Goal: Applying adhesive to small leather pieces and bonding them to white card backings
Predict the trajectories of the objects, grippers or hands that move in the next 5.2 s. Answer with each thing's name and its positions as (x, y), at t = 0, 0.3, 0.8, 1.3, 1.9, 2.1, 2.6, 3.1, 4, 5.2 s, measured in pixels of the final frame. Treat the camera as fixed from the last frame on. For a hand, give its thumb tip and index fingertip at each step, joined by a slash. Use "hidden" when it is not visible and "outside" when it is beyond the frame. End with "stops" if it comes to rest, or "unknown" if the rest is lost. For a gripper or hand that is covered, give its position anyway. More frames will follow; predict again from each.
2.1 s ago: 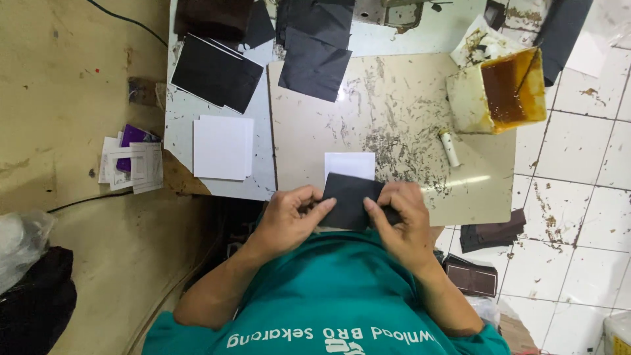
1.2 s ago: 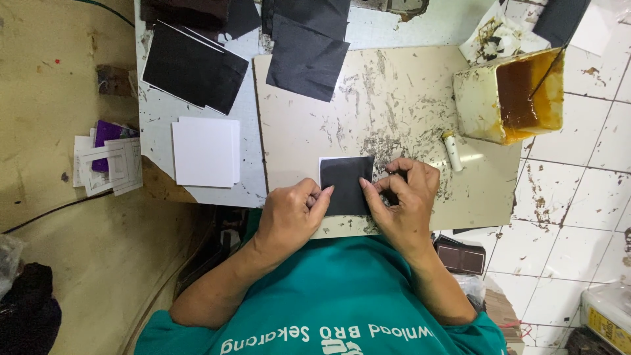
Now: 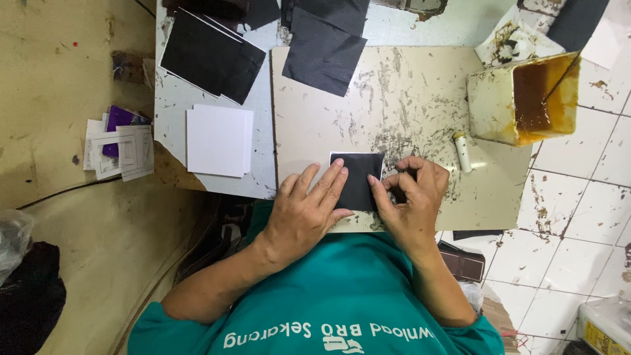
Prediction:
black leather square: (357, 181) (357, 182) (357, 182) (356, 181) (356, 180) (358, 181) (352, 180) (374, 167) hidden (374, 182)
white backing card: (356, 180) (356, 180) (356, 180) (356, 180) (356, 180) (356, 180) (356, 180) hidden hidden (403, 190)
left hand: (353, 211)/(347, 172) (351, 206)/(347, 171) (347, 200)/(346, 170) (345, 199)/(344, 171) (347, 196)/(343, 171) (369, 217)/(361, 168) (362, 278)/(376, 224) (280, 239)/(278, 237) (287, 208)/(277, 167) (380, 173)/(378, 152)
right hand: (372, 175)/(386, 192) (372, 177)/(387, 192) (371, 176)/(387, 192) (358, 161)/(404, 126) (394, 151)/(411, 130) (382, 155)/(397, 136) (379, 158)/(395, 134) (278, 197)/(284, 133) (300, 195)/(311, 128) (410, 194)/(446, 158)

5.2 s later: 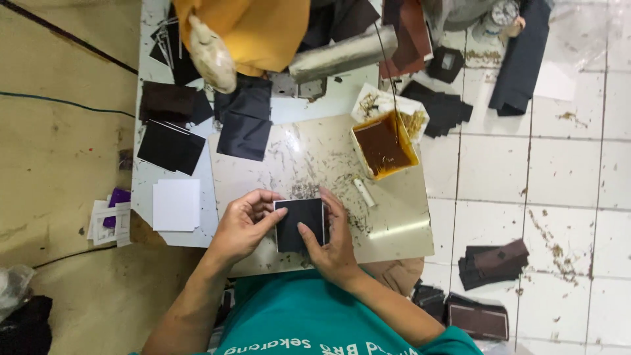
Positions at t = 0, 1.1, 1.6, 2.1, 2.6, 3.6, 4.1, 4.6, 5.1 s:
black leather square: (300, 225) (164, 161) stops
white backing card: (175, 206) (175, 206) (168, 208) (170, 210) (202, 219) (276, 216) (275, 217) (269, 213) (267, 226)
white glue applicator stick: (364, 192) (364, 192) (372, 197) (378, 140) (382, 147) (288, 191) (288, 200) (318, 208) (283, 200)
left hand: (283, 213)/(282, 198) (166, 214)/(130, 205) (158, 216)/(135, 215) (155, 220)/(144, 209) (186, 233)/(162, 200) (263, 215)/(255, 193) (260, 215)/(254, 195) (251, 217)/(232, 196) (250, 235)/(247, 207)
right hand: (301, 227)/(321, 195) (347, 213)/(363, 206) (368, 216)/(376, 208) (377, 146)/(378, 133) (382, 146)/(378, 132) (281, 190)/(278, 185) (281, 198)/(281, 195) (311, 209)/(311, 203) (278, 202)/(275, 197)

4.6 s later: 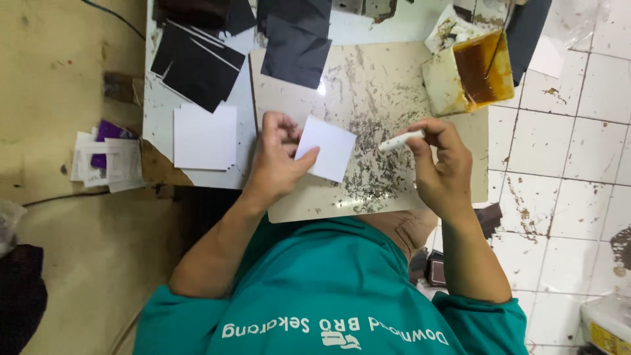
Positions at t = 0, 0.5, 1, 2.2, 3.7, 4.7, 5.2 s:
white backing card: (326, 149) (321, 165) (323, 164) (323, 156) (333, 180) (331, 163) (331, 163)
black leather square: (296, 55) (296, 55) (296, 55) (296, 55) (296, 55) (347, 205) (331, 176)
white glue applicator stick: (400, 141) (349, 134) (377, 168) (378, 167) (444, 136) (429, 133) (429, 133)
left hand: (317, 150)/(293, 123) (312, 171)/(309, 138) (316, 162)/(306, 143) (316, 151)/(301, 134) (329, 171)/(334, 143) (329, 190)/(339, 196) (312, 164)/(309, 172)
right hand: (407, 138)/(405, 131) (353, 132)/(351, 126) (388, 167)/(380, 160) (383, 166)/(378, 160) (444, 145)/(459, 146) (367, 204)/(388, 183) (350, 164)/(368, 158)

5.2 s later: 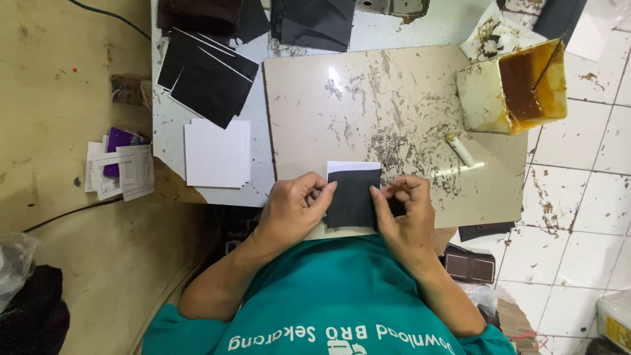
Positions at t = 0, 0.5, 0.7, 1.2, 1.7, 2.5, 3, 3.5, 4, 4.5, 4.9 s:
left hand: (333, 188)/(329, 196) (334, 177)/(326, 187) (333, 176)/(326, 187) (330, 175)/(319, 180) (337, 189)/(338, 168) (331, 193)/(336, 170) (324, 188)/(335, 172) (324, 184)/(334, 170) (319, 184)/(333, 173) (314, 181)/(333, 169) (356, 218)/(346, 172)
right hand: (373, 188)/(393, 184) (370, 183)/(388, 180) (371, 183)/(388, 179) (370, 183)/(388, 178) (371, 184)/(388, 178) (383, 158)/(415, 131) (363, 213)/(390, 184) (364, 215)/(388, 184) (361, 216)/(384, 181) (326, 222)/(339, 177) (361, 166)/(389, 129)

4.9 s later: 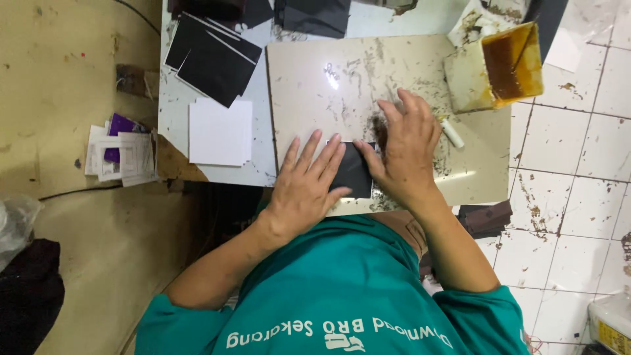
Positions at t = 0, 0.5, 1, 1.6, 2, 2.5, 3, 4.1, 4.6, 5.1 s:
white backing card: (351, 170) (351, 170) (351, 170) (351, 170) (351, 170) (351, 170) (318, 138) hidden hidden hidden
black leather square: (352, 170) (347, 163) (339, 162) (343, 183) (339, 174) (339, 174) (309, 142) (219, 65) stops
white backing card: (217, 133) (217, 133) (217, 133) (217, 133) (217, 133) (217, 133) (217, 133) (209, 147) (343, 156) (352, 155)
white glue applicator stick: (452, 133) (452, 133) (452, 133) (452, 133) (452, 133) (452, 133) (452, 133) (481, 142) (556, 60) (503, 56)
left hand: (353, 190)/(344, 145) (381, 243)/(374, 169) (327, 260)/(310, 262) (274, 185)/(263, 150) (291, 191)/(286, 150) (308, 177)/(294, 135) (288, 149)/(282, 124) (202, 155)/(168, 139) (336, 164)/(330, 125) (348, 150)/(344, 123)
right hand: (358, 140)/(384, 102) (376, 139)/(393, 98) (304, 187)/(314, 119) (290, 134)/(307, 70) (340, 144)/(344, 93) (413, 167)/(406, 143) (407, 154)/(393, 134) (483, 163)/(500, 156) (579, 62)/(591, 48) (514, 53)/(510, 44)

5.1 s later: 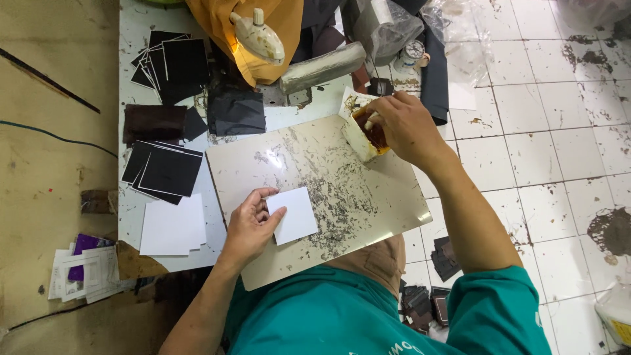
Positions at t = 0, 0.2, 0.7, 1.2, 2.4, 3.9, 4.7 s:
white backing card: (292, 215) (292, 216) (292, 214) (291, 214) (292, 217) (277, 213) (278, 216)
white glue applicator stick: (373, 120) (383, 125) (378, 162) (310, 180) (324, 215) (328, 181) (295, 208)
left hand: (284, 211)/(278, 191) (284, 211)/(277, 193) (283, 211)/(277, 191) (282, 211)/(273, 191) (279, 210)/(267, 195) (276, 219)/(248, 193) (273, 222)/(261, 198)
right hand: (374, 118)/(370, 114) (389, 117)/(382, 116) (380, 156)/(370, 147) (312, 178)/(306, 173) (329, 212)/(323, 204) (334, 177)/(332, 171) (300, 206)/(294, 203)

